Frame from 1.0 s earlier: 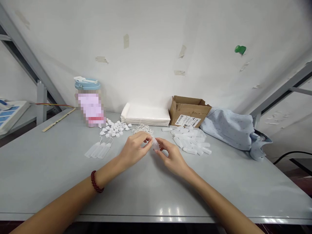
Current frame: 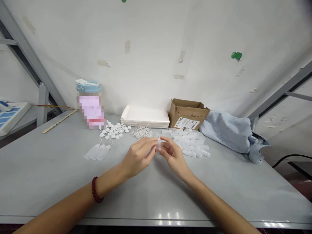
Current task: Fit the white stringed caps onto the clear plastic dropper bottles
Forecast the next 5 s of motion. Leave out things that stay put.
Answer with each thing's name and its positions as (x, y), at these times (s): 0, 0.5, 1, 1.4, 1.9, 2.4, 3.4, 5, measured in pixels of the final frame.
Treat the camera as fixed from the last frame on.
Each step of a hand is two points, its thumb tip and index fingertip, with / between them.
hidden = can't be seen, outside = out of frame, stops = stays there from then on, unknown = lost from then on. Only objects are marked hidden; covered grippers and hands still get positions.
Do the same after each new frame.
clear plastic dropper bottle: (159, 145) (158, 145) (158, 144) (155, 149) (145, 148) (111, 153) stops
white stringed cap: (159, 138) (159, 138) (159, 138) (157, 141) (147, 139) (115, 145) hidden hidden
left hand: (154, 146)/(160, 145) (155, 146)/(161, 140) (155, 147)/(161, 143) (156, 156)/(159, 143) (144, 153)/(149, 144) (108, 160)/(115, 149) (129, 142)/(128, 133) (140, 135)/(140, 134)
right hand: (158, 148)/(158, 139) (157, 148)/(157, 140) (158, 148)/(157, 140) (156, 149)/(155, 143) (151, 158)/(149, 146) (153, 151)/(153, 146) (162, 143)/(162, 139) unknown

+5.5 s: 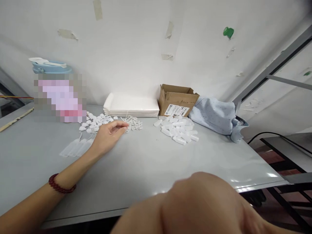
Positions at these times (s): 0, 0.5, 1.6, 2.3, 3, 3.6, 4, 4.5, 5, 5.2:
clear plastic dropper bottle: hidden hidden (143, 147) (143, 149) (143, 148) (128, 144) (99, 144) (100, 148) hidden hidden
white stringed cap: (127, 122) (129, 125) (139, 138) (142, 141) (145, 138) (131, 135) (105, 137) (104, 140) hidden hidden
left hand: (129, 128)/(129, 127) (130, 129)/(130, 128) (140, 139)/(140, 138) (142, 143)/(145, 141) (146, 156)/(149, 138) (128, 152)/(136, 135) (100, 151)/(108, 137) (99, 156)/(107, 141) (119, 134)/(118, 130) (135, 139)/(132, 135)

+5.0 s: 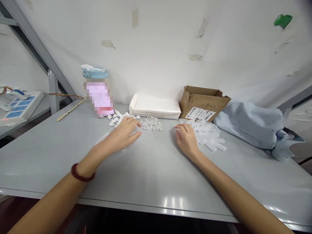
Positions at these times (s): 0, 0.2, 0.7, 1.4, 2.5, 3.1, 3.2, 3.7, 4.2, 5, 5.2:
clear plastic dropper bottle: hidden hidden hidden (175, 130) (171, 138) (165, 144) (165, 144) (164, 145) (165, 150) stops
white stringed cap: hidden hidden hidden hidden (150, 133) (162, 141) (163, 141) (162, 141) (163, 140) stops
left hand: (142, 132)/(140, 128) (155, 139)/(152, 134) (155, 134)/(153, 126) (154, 137)/(152, 131) (149, 135)/(150, 137) (160, 142)/(166, 143) (161, 143)/(165, 144) (160, 143)/(163, 145) (160, 143)/(162, 145) (160, 146)/(163, 146) (164, 151)/(164, 138)
right hand: (179, 132)/(174, 130) (180, 132)/(173, 125) (182, 133)/(175, 129) (182, 134)/(174, 129) (172, 140)/(168, 135) (166, 148)/(162, 138) (166, 149)/(162, 138) (165, 149)/(163, 142) (164, 147)/(163, 142) stops

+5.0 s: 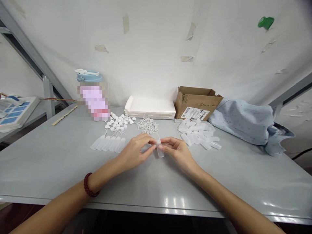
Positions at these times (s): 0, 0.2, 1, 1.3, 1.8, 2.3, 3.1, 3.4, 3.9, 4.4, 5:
clear plastic dropper bottle: (160, 150) (159, 149) (131, 140) (126, 143) (125, 145) (124, 145) hidden hidden (125, 147) stops
white stringed cap: (158, 140) (158, 139) (135, 133) (130, 136) (130, 139) (128, 138) hidden hidden hidden hidden hidden
clear plastic dropper bottle: hidden hidden hidden hidden hidden hidden (183, 133) (184, 135) (180, 136) (171, 143) (162, 141)
white stringed cap: hidden hidden hidden hidden hidden hidden hidden hidden (137, 125) (144, 130) (156, 146)
left hand: (155, 146)/(157, 146) (158, 151)/(158, 139) (132, 148)/(133, 139) (127, 151)/(132, 140) (125, 152)/(131, 140) (123, 152)/(130, 139) (144, 137)/(147, 137) (138, 131)/(143, 126) (136, 130)/(138, 124) (144, 129)/(145, 130) (152, 138)/(155, 143)
right hand: (159, 146)/(159, 143) (159, 146)/(160, 143) (155, 148)/(156, 144) (157, 146)/(157, 145) (157, 146)/(158, 146) (158, 145)/(159, 144) (181, 135)/(180, 132) (183, 138)/(181, 134) (181, 138)/(177, 133) (171, 140)/(170, 134) (168, 140)/(166, 138)

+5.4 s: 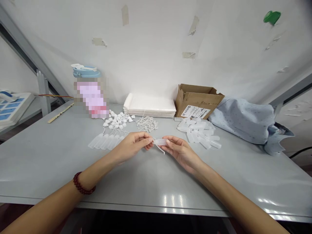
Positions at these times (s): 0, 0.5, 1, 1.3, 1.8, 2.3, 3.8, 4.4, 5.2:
clear plastic dropper bottle: (160, 142) (157, 142) (158, 146) (159, 146) (159, 150) (162, 146) (131, 145) (130, 146) hidden
white stringed cap: (156, 146) (151, 143) (149, 140) (151, 139) (156, 142) (160, 135) (134, 137) (133, 138) hidden
left hand: (154, 138)/(154, 145) (153, 137)/(152, 140) (152, 141)/(157, 142) (156, 143)/(159, 143) (160, 149)/(161, 157) (159, 151)/(163, 138) (131, 151)/(134, 139) (129, 152)/(133, 140) (148, 138)/(142, 142)
right hand: (166, 141)/(164, 139) (163, 144)/(163, 145) (162, 148)/(165, 148) (163, 148)/(167, 148) (157, 154)/(159, 142) (162, 145)/(159, 138) (158, 145)/(158, 143) (160, 143)/(160, 143) (181, 126)/(179, 128)

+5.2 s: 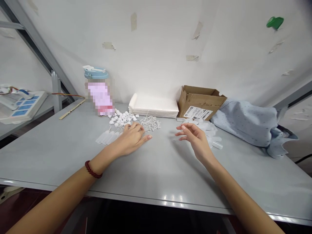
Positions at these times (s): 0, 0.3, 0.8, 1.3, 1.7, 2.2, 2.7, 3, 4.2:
clear plastic dropper bottle: hidden hidden hidden hidden hidden hidden (185, 130) (180, 129) (163, 142)
white stringed cap: hidden hidden hidden hidden hidden hidden (138, 117) (141, 126) (154, 136)
left hand: (151, 136)/(145, 140) (150, 133)/(146, 135) (152, 139)/(146, 134) (155, 136)/(152, 132) (154, 130)/(150, 131) (152, 126)/(151, 128) (142, 117)/(142, 115) (149, 124)/(148, 125) (159, 140)/(157, 137)
right hand: (183, 126)/(181, 127) (188, 123)/(186, 125) (188, 124)/(186, 125) (186, 125)/(184, 126) (188, 124)/(186, 125) (191, 124)/(190, 125) (188, 134)/(182, 130) (183, 133)/(179, 128) (165, 147)/(162, 140)

